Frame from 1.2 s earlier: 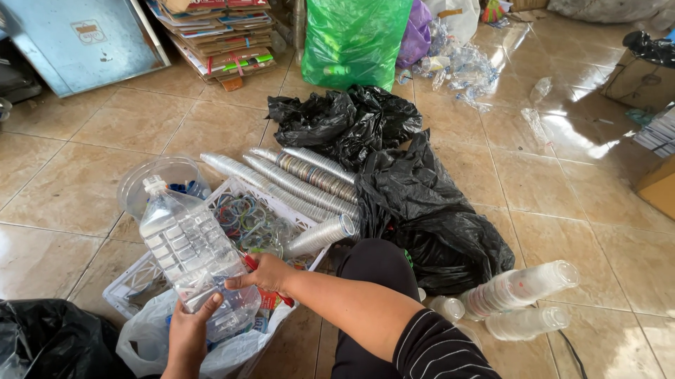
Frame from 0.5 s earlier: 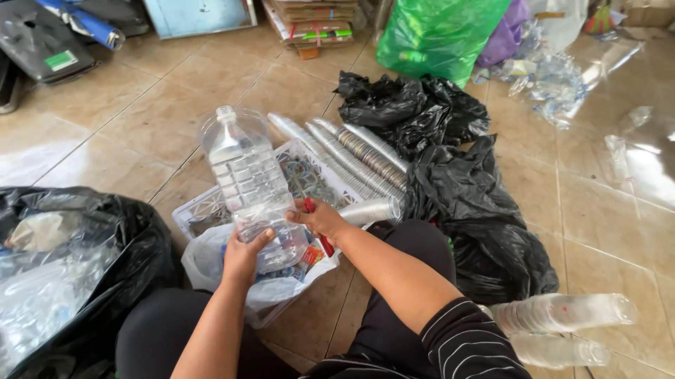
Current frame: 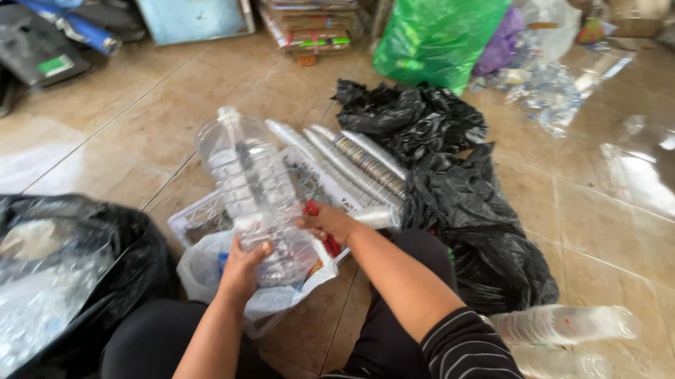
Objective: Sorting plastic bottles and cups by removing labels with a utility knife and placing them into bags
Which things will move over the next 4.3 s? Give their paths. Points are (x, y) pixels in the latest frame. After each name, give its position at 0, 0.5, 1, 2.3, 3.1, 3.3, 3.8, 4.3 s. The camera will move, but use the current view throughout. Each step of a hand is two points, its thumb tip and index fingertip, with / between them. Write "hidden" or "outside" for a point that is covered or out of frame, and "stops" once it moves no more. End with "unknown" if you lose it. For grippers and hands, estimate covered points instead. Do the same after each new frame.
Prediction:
large clear plastic bottle: (256, 200) (272, 197) (266, 201) (266, 224) (276, 227) (264, 221) (270, 217) (274, 233)
left hand: (271, 246)/(255, 226) (275, 244)/(256, 221) (276, 240)/(257, 227) (276, 235)/(262, 231) (277, 240)/(269, 242) (266, 232)/(259, 233) (277, 243)/(267, 239) (282, 255)/(265, 236)
right hand: (294, 223)/(307, 217) (292, 226)/(301, 216) (286, 235)/(298, 226) (286, 225)/(290, 214) (286, 231)/(299, 221) (298, 232)/(305, 224) (293, 227)/(308, 224) (292, 223)/(301, 214)

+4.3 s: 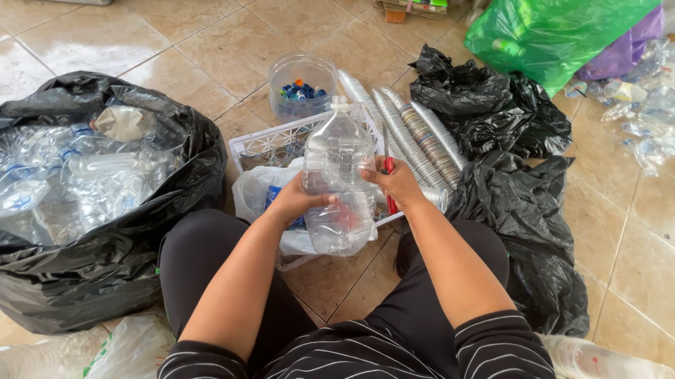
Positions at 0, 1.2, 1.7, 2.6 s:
large clear plastic bottle: (340, 179) (342, 212) (341, 213) (343, 171)
left hand: (344, 202)/(329, 179) (345, 190)/(328, 168) (338, 183)/(325, 173) (330, 184)/(319, 168)

